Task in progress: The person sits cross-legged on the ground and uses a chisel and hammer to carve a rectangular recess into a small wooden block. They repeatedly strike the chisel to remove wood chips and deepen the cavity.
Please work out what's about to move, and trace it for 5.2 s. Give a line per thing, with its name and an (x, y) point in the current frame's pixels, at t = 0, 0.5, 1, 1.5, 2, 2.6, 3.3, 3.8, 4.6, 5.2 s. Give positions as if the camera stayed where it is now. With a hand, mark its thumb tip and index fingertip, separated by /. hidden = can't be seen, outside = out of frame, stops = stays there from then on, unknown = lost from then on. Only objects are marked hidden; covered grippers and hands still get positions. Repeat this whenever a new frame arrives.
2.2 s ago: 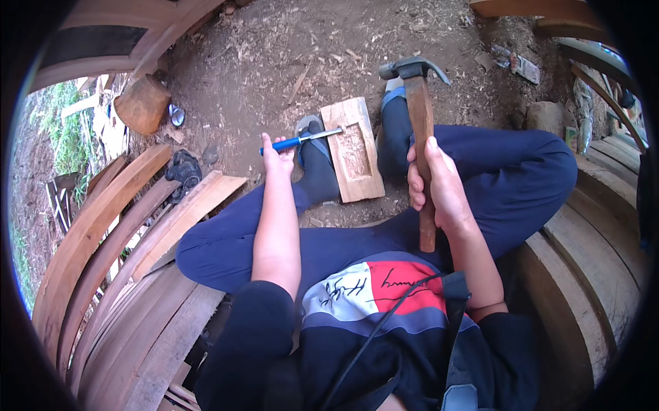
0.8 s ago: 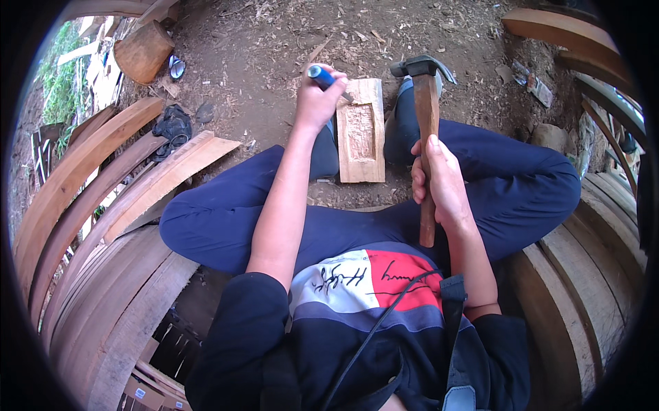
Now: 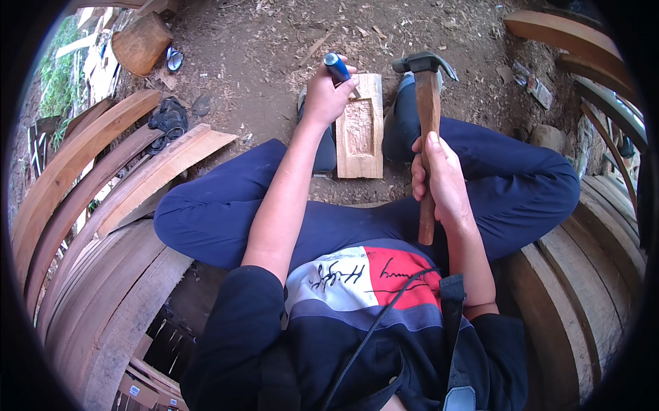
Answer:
blue-handled chisel: (341, 74) (345, 73) (350, 73) (366, 77) (366, 82) (365, 87) (367, 89) (360, 95) (368, 86) (368, 93)
claw hammer with wooden handle: (429, 121) (429, 122) (429, 123) (420, 123) (393, 129) (456, 138) (414, 127) (391, 144) (508, 143) (479, 102)
left hand: (357, 80)/(343, 61) (359, 81)/(346, 60) (363, 83)/(354, 70) (376, 88)/(367, 75) (378, 90)/(372, 78) (374, 94)/(369, 83) (372, 98)/(372, 81) (363, 86)/(366, 72) (370, 94)/(369, 74) (367, 96)/(363, 81)
right hand: (432, 133)/(415, 152) (433, 133)/(416, 152) (431, 134)/(414, 153) (423, 144)/(413, 157) (408, 161)/(410, 158) (423, 169)/(423, 154) (413, 171)/(417, 159) (410, 160)/(416, 160) (438, 178)/(426, 158) (434, 169)/(426, 164)

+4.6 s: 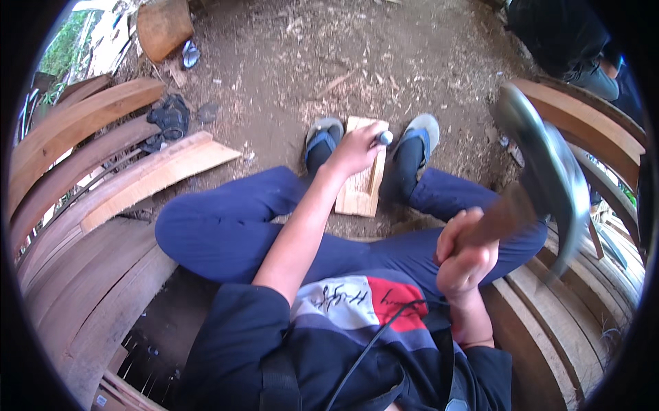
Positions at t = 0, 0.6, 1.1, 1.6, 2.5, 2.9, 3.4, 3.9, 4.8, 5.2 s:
blue-handled chisel: (381, 140) (380, 146) (374, 148) (370, 111) (353, 125) (351, 121) (353, 121) (353, 122) (353, 122) (367, 125)
claw hammer with wooden handle: (505, 214) (488, 182) (406, 190) (460, 174) (444, 186) stops
left hand: (381, 147)/(384, 129) (378, 149)/(378, 134) (379, 152)/(378, 140) (391, 95)/(379, 93) (359, 121)/(349, 116) (362, 119)/(349, 118) (366, 123)/(348, 116) (368, 123)/(348, 116) (368, 124)/(349, 119) (384, 133)/(364, 121)
right hand: (462, 234)/(442, 217) (455, 227)/(438, 219) (418, 216)/(418, 219) (466, 186)/(442, 197) (452, 190)/(430, 201) stops

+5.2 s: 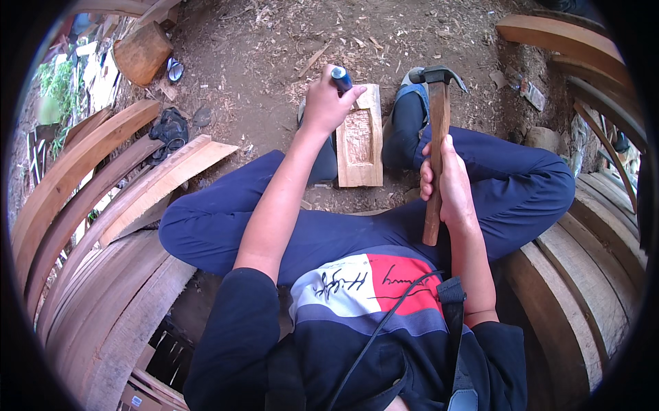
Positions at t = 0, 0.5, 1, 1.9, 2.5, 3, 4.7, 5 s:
blue-handled chisel: (345, 84) (353, 84) (340, 81) (343, 87) (345, 88) (344, 88) (373, 101) (373, 102)
claw hammer with wooden handle: (440, 132) (454, 115) (462, 98) (445, 106) (441, 107) (438, 108) (439, 149) (442, 142)
left hand: (365, 88)/(341, 81) (373, 91)/(352, 80) (362, 83)/(339, 81) (364, 88)/(341, 88) (366, 90)/(344, 90) (365, 88)/(342, 89) (383, 110)/(373, 99) (382, 104)/(370, 93)
right hand: (449, 136)/(427, 154) (452, 159)/(433, 153) (466, 142)/(442, 136) (455, 125)/(435, 141) (451, 126)/(433, 143) (447, 127)/(430, 142) (445, 197)/(430, 195) (442, 184)/(440, 176)

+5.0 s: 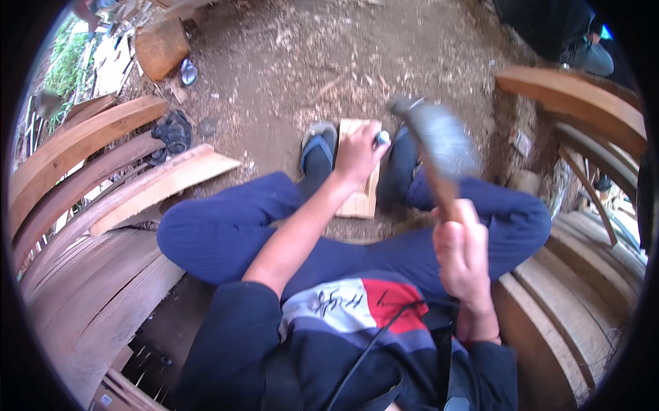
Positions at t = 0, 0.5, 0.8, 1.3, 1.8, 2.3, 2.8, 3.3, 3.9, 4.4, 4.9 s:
blue-handled chisel: (380, 140) (381, 143) (379, 142) (376, 146) (376, 143) (351, 107) (338, 119) (348, 116) (351, 119) stops
claw hammer with wooden handle: (443, 185) (438, 193) (490, 240) (421, 181) (471, 158) (468, 172) (450, 169) (448, 168) (447, 169) stops
left hand: (388, 143)/(378, 132) (389, 148)/(379, 133) (387, 146)/(375, 134) (387, 147)/(372, 136) (394, 141)/(380, 131) (364, 90)/(350, 96) (346, 107)/(335, 108) (362, 111)/(348, 108) (364, 115)/(348, 110) (364, 115)/(349, 112) (372, 118)/(354, 117)
right hand: (440, 220)/(437, 213) (429, 224)/(424, 218) (460, 252)/(442, 233) (432, 213)/(428, 213) (469, 190)/(443, 193) (471, 189)/(447, 192) (456, 181)/(432, 187) stops

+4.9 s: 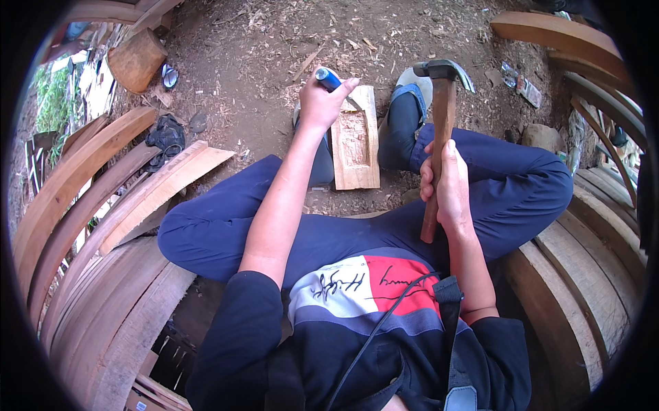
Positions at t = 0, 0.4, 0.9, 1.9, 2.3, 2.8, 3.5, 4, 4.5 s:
blue-handled chisel: (337, 86) (364, 88) (364, 90) (315, 82) (336, 81) (338, 82) (339, 80) (337, 80) (354, 84)
claw hammer with wooden handle: (438, 126) (430, 127) (440, 133) (435, 149) (427, 140) (430, 140) (429, 139) stops
left hand: (355, 82)/(336, 84) (388, 95)/(366, 92) (387, 99)/(367, 96) (322, 65)/(314, 69) (349, 72)/(334, 71) (355, 73)/(340, 75) (359, 77)/(343, 78) (356, 77)/(341, 80) (379, 90)/(359, 91)

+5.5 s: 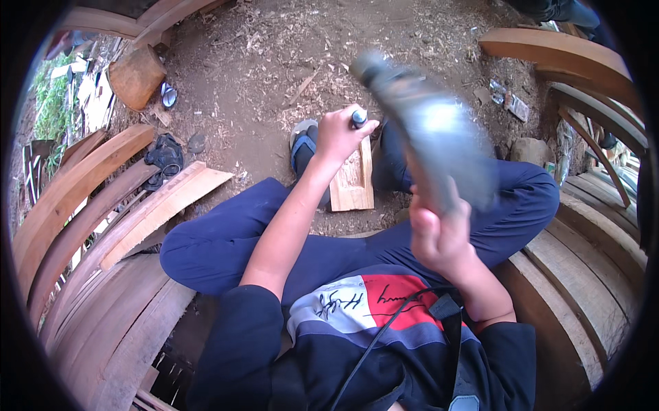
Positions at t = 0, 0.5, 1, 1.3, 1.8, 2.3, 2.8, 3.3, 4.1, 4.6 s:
blue-handled chisel: (357, 120) (351, 127) (323, 105) (305, 145) (314, 134) (319, 134) (356, 134) (363, 131) (305, 141) (317, 132)
claw hammer with wooden handle: (432, 175) (396, 161) (425, 154) (426, 146) (427, 151) (424, 150) (411, 170) (442, 193) (435, 167) (410, 170)
left hand: (374, 126)/(363, 119) (368, 126)/(357, 121) (323, 90)/(318, 97) (292, 128)/(294, 135) (306, 119)/(305, 126) (315, 119)/(314, 127) (372, 132)/(354, 131) (374, 132)/(361, 128) (293, 129)/(291, 133) (316, 120)/(311, 124)
right hand: (407, 199)/(412, 182) (400, 181)/(399, 176) (423, 163)/(410, 172) (423, 166)/(409, 173) (425, 168)/(409, 172) (423, 168)/(408, 174) (414, 204)/(410, 193) (423, 218)/(420, 199) (438, 177)/(423, 188) (417, 183)/(404, 197)

